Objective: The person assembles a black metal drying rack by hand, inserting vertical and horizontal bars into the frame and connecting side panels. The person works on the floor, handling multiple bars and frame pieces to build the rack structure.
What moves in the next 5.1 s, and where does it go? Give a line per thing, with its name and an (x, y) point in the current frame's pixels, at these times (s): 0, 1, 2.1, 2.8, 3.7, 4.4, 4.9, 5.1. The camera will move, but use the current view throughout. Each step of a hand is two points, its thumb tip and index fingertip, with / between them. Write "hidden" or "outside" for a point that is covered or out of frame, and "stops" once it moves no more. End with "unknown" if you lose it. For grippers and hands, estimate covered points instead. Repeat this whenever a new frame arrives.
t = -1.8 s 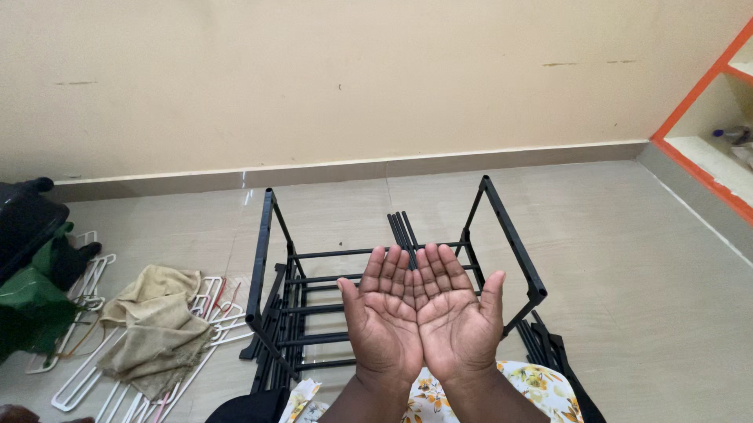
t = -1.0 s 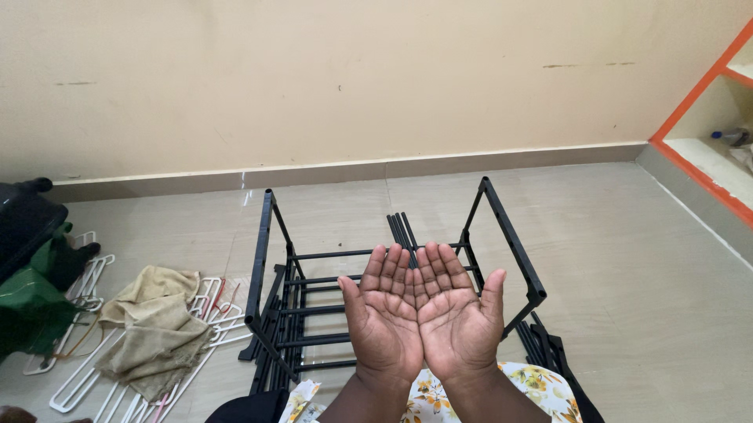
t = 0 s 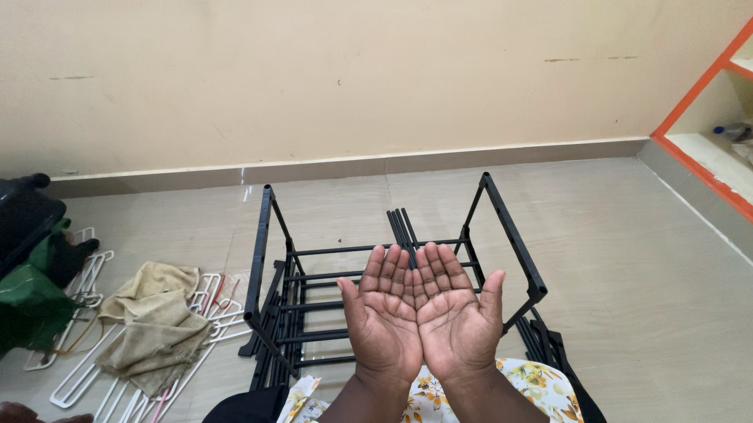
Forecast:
black metal rack frame: (353, 282) (353, 282) (353, 282) (353, 282) (353, 282) (353, 282) (390, 280) (388, 280)
bundle of black rods: (402, 229) (402, 229) (402, 229) (402, 229) (402, 229) (429, 298) stops
left hand: (337, 279)/(384, 251) (341, 278)/(385, 252) (399, 419)/(397, 390) outside (345, 407)/(343, 405) (291, 380)/(287, 390) (260, 364)/(248, 357) (256, 367)/(249, 361)
right hand: (504, 270)/(440, 249) (502, 270)/(439, 251) (432, 412)/(431, 395) outside outside (452, 412)/(455, 412) (446, 406)/(476, 382) (445, 410)/(471, 385)

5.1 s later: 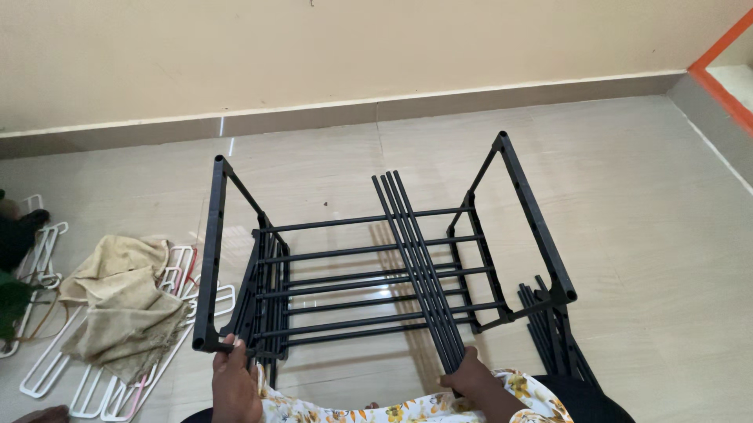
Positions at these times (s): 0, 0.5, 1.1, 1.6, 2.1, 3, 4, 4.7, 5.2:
black metal rack frame: (376, 276) (384, 275) (386, 281) (386, 286) (396, 289) (404, 284) (398, 297) (425, 284) (415, 287)
bundle of black rods: (421, 270) (425, 265) (460, 226) (639, 274) (555, 357) (504, 283) stops
black plastic connector bar: (212, 249) (226, 254) (240, 276) (252, 285) (269, 284) (265, 232) (463, 297) (320, 283) (252, 376)
left hand: (239, 344)/(232, 336) (263, 339)/(261, 334) (276, 341)/(281, 347) (264, 350)/(263, 348) (262, 356)/(257, 350) (330, 287)/(324, 274) (340, 342)/(324, 311) (355, 339)/(351, 325) (342, 369)/(361, 358)
right hand: (439, 378)/(465, 352) (447, 362)/(456, 343) (488, 345)/(491, 323) (602, 382)/(615, 371) outside (366, 344)/(354, 316) (377, 399)/(363, 382) (373, 368)/(365, 354) (365, 401)/(354, 393)

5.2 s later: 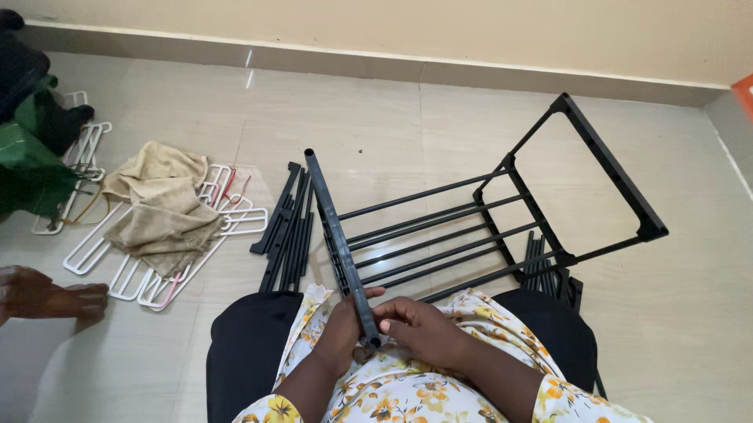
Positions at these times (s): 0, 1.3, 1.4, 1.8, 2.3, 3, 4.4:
black metal rack frame: (445, 237) (429, 233) (431, 231) (428, 230) (429, 229) (426, 224) (447, 218)
black plastic connector bar: (340, 244) (339, 213) (342, 211) (338, 209) (336, 202) (352, 228) (378, 219)
left hand: (365, 298)/(382, 293) (381, 308)/(374, 291) (380, 311)/(374, 295) (378, 315)/(373, 311) (377, 307)/(377, 302) (388, 349)/(388, 300) (380, 234)/(381, 206)
right hand: (385, 325)/(374, 318) (339, 244)/(340, 252) (339, 242)/(340, 249) (338, 243)/(341, 254) (333, 229)/(331, 237) (359, 270)/(371, 280) (407, 321)/(411, 312)

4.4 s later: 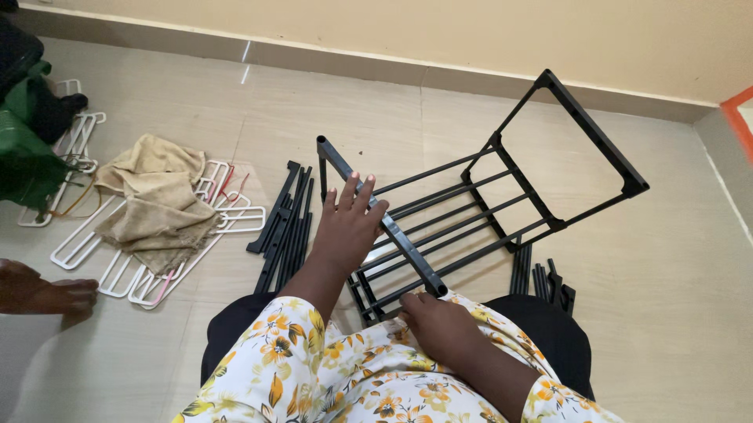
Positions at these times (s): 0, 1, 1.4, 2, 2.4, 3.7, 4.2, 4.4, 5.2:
black metal rack frame: (447, 217) (417, 195) (418, 193) (410, 202) (404, 199) (408, 203) stops
black plastic connector bar: (380, 215) (452, 233) (456, 236) (467, 256) (445, 257) (481, 268) (488, 274) (484, 274) (485, 267)
left hand: (380, 230)/(384, 203) (366, 241)/(345, 208) (357, 255)/(350, 241) (375, 295)/(372, 280) (377, 302)/(382, 285) (382, 311)/(387, 291) (384, 314)/(394, 294) (385, 317)/(396, 303) (386, 318)/(394, 310)
right hand: (403, 317)/(408, 308) (480, 274)/(490, 273) (510, 265)/(519, 263) (371, 299)/(366, 280) (379, 300)/(375, 286) (377, 311)/(366, 314) (379, 315)/(364, 316) (381, 316)/(367, 316) (387, 319)/(381, 309)

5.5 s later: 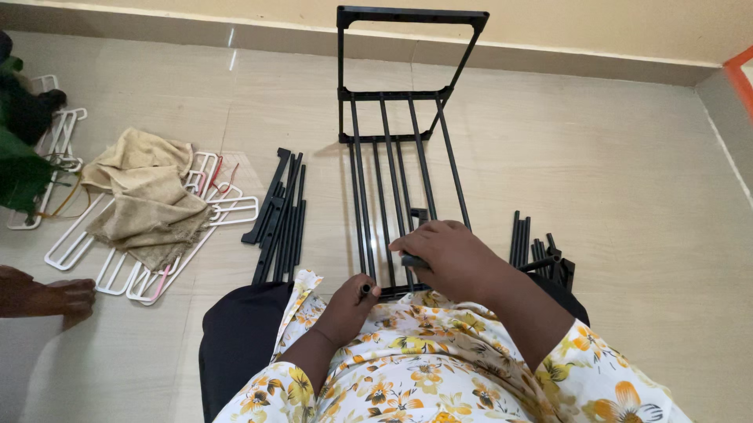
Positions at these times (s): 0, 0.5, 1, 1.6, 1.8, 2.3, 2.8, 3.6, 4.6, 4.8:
black metal rack frame: (394, 182) (397, 188) (401, 189) (400, 190) (402, 191) (401, 178) (402, 156) (398, 160) (401, 198) (405, 207)
black plastic connector bar: (418, 237) (514, 210) (513, 238) (541, 215) stops
left hand: (381, 289)/(373, 293) (373, 289)/(369, 290) (369, 289)/(365, 290) (368, 293)/(363, 290) (367, 294)/(363, 290) (362, 262)/(355, 255) (350, 166)/(339, 159) (336, 118)/(320, 99) (403, 297)/(397, 254) (419, 328)/(408, 292)
right hand: (412, 270)/(394, 247) (520, 226)/(529, 217) (511, 250)/(506, 234) (466, 292)/(460, 268) (454, 306)/(448, 284) (448, 288)/(437, 266) (444, 227)/(435, 208) (452, 214)/(452, 184) (447, 176)/(452, 161) (456, 164)/(461, 148)

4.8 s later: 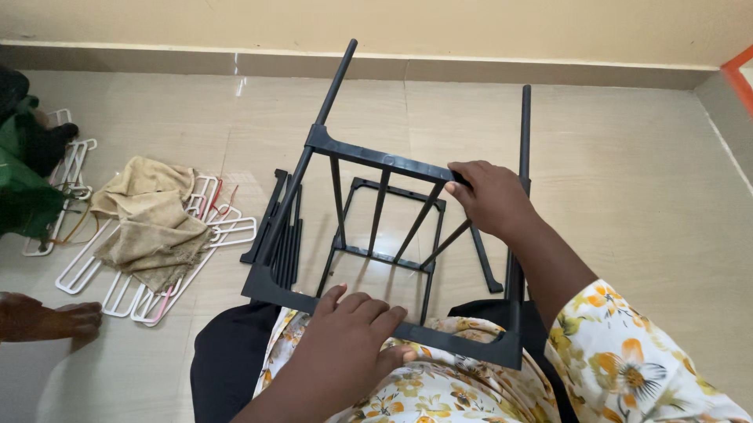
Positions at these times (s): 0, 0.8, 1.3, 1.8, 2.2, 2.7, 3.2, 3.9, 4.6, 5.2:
black metal rack frame: (394, 229) (400, 211) (405, 211) (405, 196) (413, 206) (415, 206) (416, 215) (409, 221) stops
left hand: (410, 353)/(399, 315) (351, 231)/(334, 236) (320, 196)/(308, 191) (317, 260)/(297, 232) (399, 282)/(388, 247) (456, 280)/(447, 240) (446, 301)/(446, 261) (445, 303)/(442, 268) (437, 303)/(435, 268) (435, 304)/(434, 269)
right hand: (444, 183)/(450, 167) (490, 231)/(506, 189) (489, 253)/(494, 199) (428, 290)/(457, 228) (447, 314)/(453, 279) (450, 319)/(471, 315) (450, 331)/(453, 340) (457, 351)/(461, 319) (452, 342)/(466, 348) (452, 358)/(448, 320)

